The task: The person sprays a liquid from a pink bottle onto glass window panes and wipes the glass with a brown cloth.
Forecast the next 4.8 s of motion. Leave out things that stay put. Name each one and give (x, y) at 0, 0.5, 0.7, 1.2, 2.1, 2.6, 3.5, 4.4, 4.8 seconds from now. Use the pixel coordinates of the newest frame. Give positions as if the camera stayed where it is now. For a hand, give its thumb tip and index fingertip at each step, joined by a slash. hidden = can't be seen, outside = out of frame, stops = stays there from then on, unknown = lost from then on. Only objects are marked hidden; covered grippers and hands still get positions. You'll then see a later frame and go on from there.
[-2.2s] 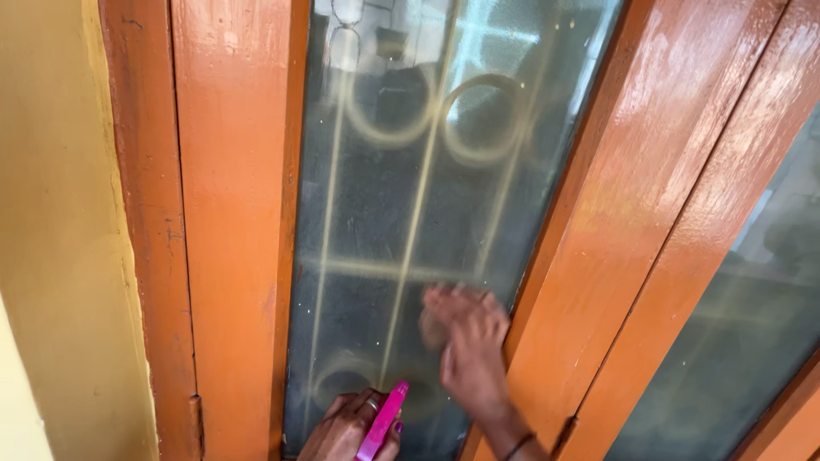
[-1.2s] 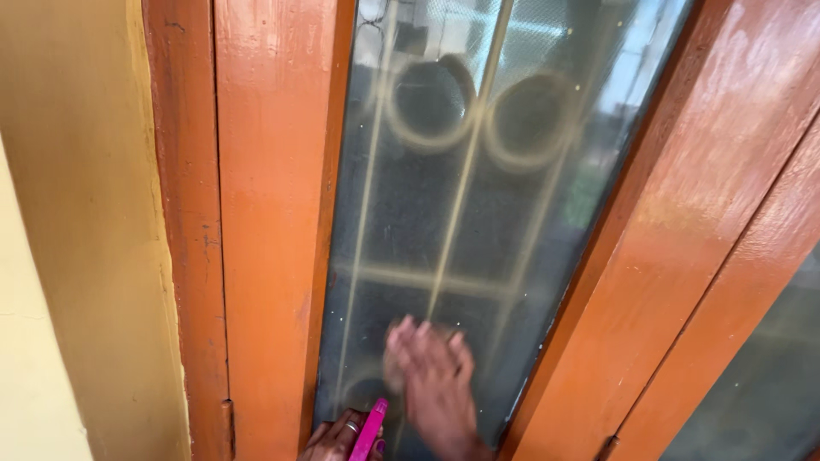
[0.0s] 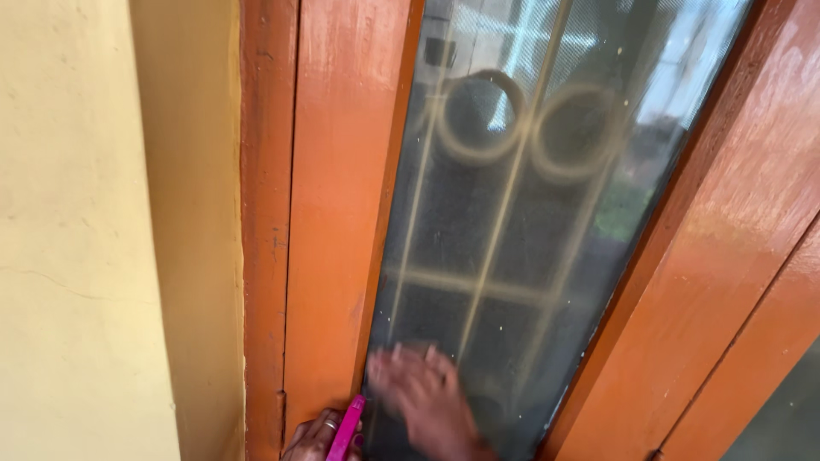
pink spray bottle: (345, 435) (357, 441) (362, 448) (382, 426) (346, 348) (350, 343) (336, 234) (396, 8) outside
brown cloth: (384, 388) (402, 370) (410, 363) (431, 343) (419, 266) (452, 90) outside outside (511, 46)
left hand: (348, 441)/(352, 410) (365, 446)/(364, 404) (378, 448)/(374, 404) (401, 374)/(403, 354) (397, 256)/(378, 252) (396, 251)/(389, 241) (391, 104)/(378, 131) outside outside
right hand: (413, 385)/(382, 353) (389, 444)/(373, 421) (406, 453)/(385, 430) (459, 353)/(428, 309) (436, 281)/(421, 228) (475, 112)/(466, 45) outside outside (552, 67)/(506, 27)

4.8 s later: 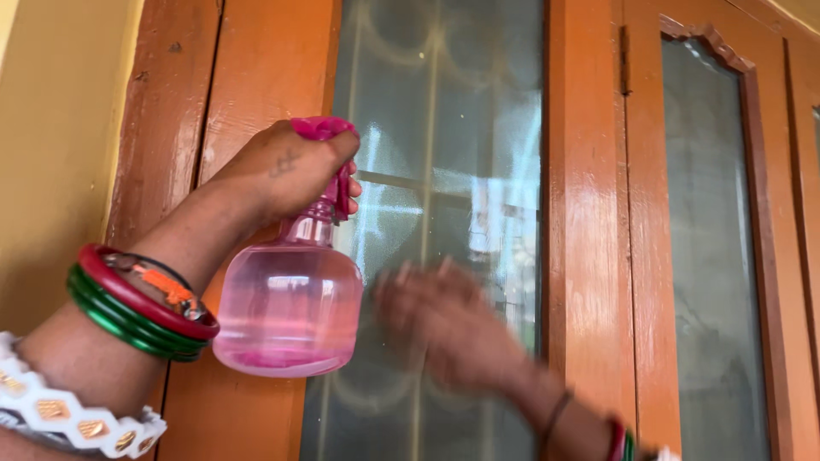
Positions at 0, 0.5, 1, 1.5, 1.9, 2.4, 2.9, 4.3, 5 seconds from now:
pink spray bottle: (296, 262) (286, 281) (272, 281) (270, 282) (283, 282) (277, 283) (272, 286) (271, 294) (277, 301)
brown cloth: (395, 320) (432, 131) (360, 279) (347, 263) (490, 168) (466, 132) (346, 125) (354, 347) (382, 288)
left hand: (355, 132)/(359, 162) (353, 135)/(356, 169) (335, 142)/(343, 175) (332, 144)/(341, 176) (343, 148)/(350, 182) (335, 142)/(343, 189) (336, 150)/(342, 196) (326, 147)/(341, 187) (346, 170)/(343, 223)
right hand: (431, 331)/(389, 309) (443, 144)/(437, 89) (374, 292)/(350, 227) (366, 282)/(355, 218) (496, 179)/(495, 122) (470, 136)/(459, 106) (362, 150)/(358, 78) (360, 357)/(332, 317) (399, 302)/(370, 248)

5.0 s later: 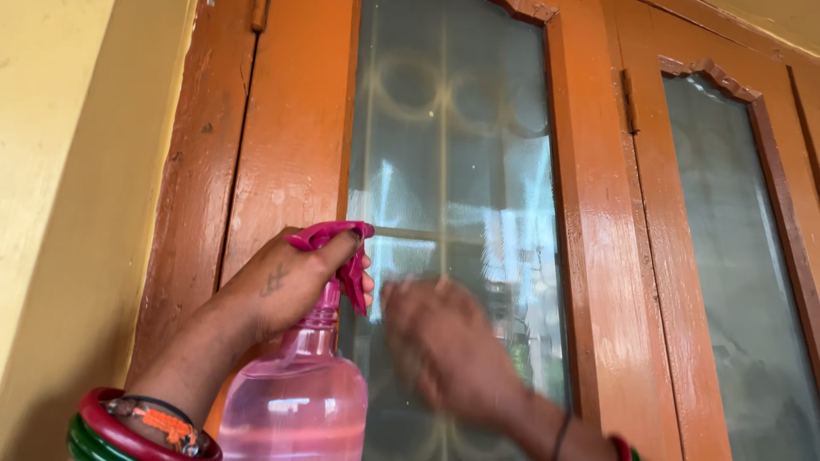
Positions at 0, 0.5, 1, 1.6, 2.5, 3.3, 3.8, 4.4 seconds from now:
pink spray bottle: (302, 365) (306, 361) (302, 395) (300, 403) (285, 417) outside outside outside
brown cloth: (404, 343) (437, 154) outside (411, 296) (357, 380) (430, 219) (427, 342) outside
left hand: (365, 231)/(364, 281) (361, 227)/(370, 266) (350, 250)/(368, 275) (354, 271)/(364, 312) (334, 265)/(356, 292) (370, 312)/(374, 357) (376, 317)/(381, 360) (342, 319)/(363, 343)
right hand: (422, 356)/(391, 304) (438, 173)/(446, 115) outside/(369, 439) (437, 315)/(419, 272) (371, 414)/(354, 350) (441, 238)/(444, 187) (442, 360)/(435, 291) outside

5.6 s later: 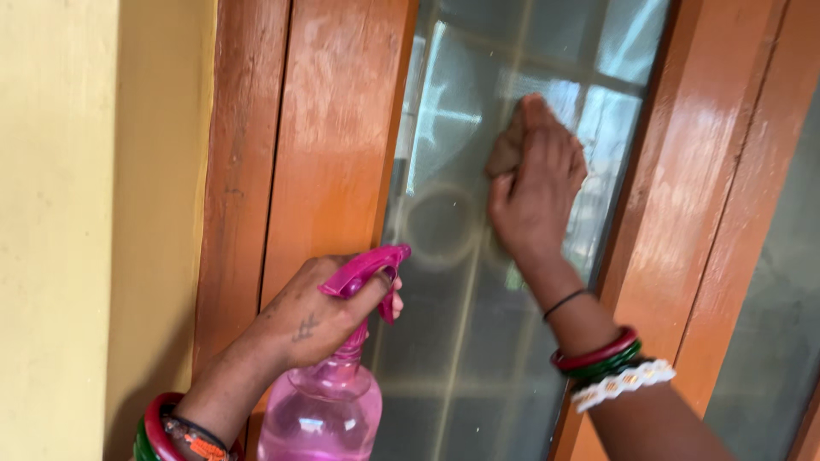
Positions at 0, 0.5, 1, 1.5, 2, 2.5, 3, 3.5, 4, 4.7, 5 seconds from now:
pink spray bottle: (329, 378) (331, 388) (376, 363) (471, 256) (463, 280) (505, 222) (446, 52) (427, 7) outside outside outside
brown cloth: (507, 151) (430, 378) (432, 355) (589, 72) (543, 254) (590, 80) outside outside outside outside outside
left hand: (392, 275)/(397, 297) (393, 285)/(396, 303) (443, 261)/(431, 293) (514, 138)/(515, 161) (501, 171)/(500, 190) (548, 110)/(542, 134) outside outside outside outside outside
right hand: (512, 177)/(524, 106) (446, 377)/(411, 346) (460, 378)/(423, 353) (603, 89)/(590, 22) (543, 275)/(568, 211) (585, 109)/(622, 31) outside outside outside outside outside

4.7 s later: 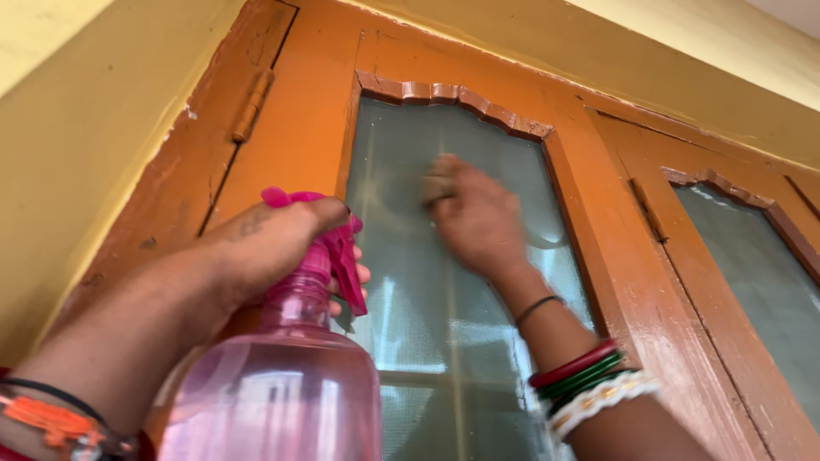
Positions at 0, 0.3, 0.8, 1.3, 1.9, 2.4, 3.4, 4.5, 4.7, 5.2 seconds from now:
pink spray bottle: (282, 365) (307, 347) (356, 250) (336, 238) (342, 259) (331, 263) (240, 344) (248, 414) (259, 431) (242, 442)
brown cloth: (438, 186) (489, 182) (507, 201) (452, 161) (392, 119) (504, 146) (357, 319) (366, 375) (444, 257) (364, 335)
left hand: (348, 205)/(364, 238) (356, 194)/(368, 234) (386, 141)/(394, 169) (376, 125)/(387, 161) (385, 126)/(397, 163) (378, 132)/(392, 168) (304, 187)/(325, 231) (321, 217)/(337, 267) (332, 247)/(350, 290) (335, 249)/(351, 290)
right hand: (449, 200)/(450, 160) (492, 194)/(506, 157) (508, 211)/(520, 175) (372, 171)/(373, 118) (400, 133)/(409, 103) (506, 154)/(510, 129) (387, 343)/(351, 288) (405, 377)/(357, 314) (466, 268)/(441, 257) (389, 339)/(356, 267)

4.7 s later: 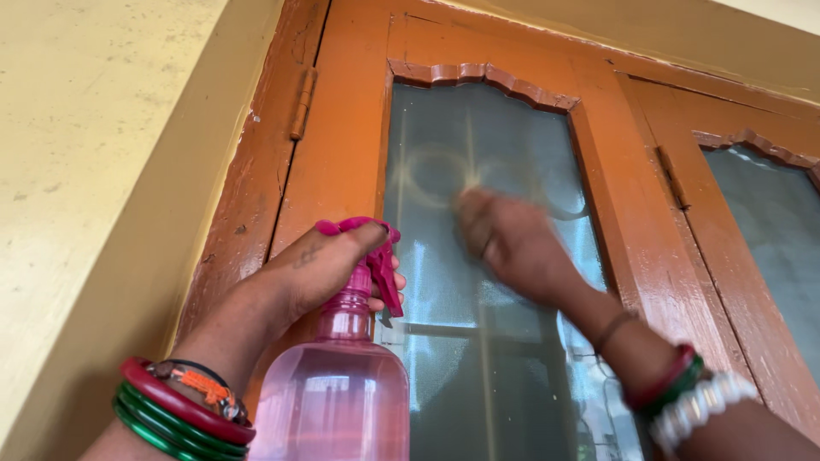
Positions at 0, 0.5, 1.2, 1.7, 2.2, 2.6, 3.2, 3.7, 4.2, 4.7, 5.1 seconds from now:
pink spray bottle: (337, 365) (327, 371) (326, 376) (337, 375) (337, 371) (312, 371) (323, 371) (342, 413) (354, 460) outside outside
brown cloth: (474, 228) (409, 295) (406, 260) (462, 222) (548, 200) (387, 222) (436, 227) (540, 255) outside (545, 275) outside
left hand: (381, 225)/(396, 260) (384, 228)/(398, 260) (384, 236)/(398, 270) (388, 235)/(400, 266) (388, 240)/(399, 273) (373, 227)/(388, 267) (370, 232)/(388, 270) (394, 260)/(398, 299) (415, 297)/(410, 332) (510, 307)/(487, 357) (485, 296)/(472, 332)
right hand: (494, 237)/(471, 227) (429, 298)/(400, 240) (439, 260)/(404, 210) (476, 225)/(461, 184) (555, 204)/(563, 163) (399, 241)/(389, 187) (450, 241)/(439, 184) (557, 266)/(532, 225) outside (552, 297)/(553, 240) outside

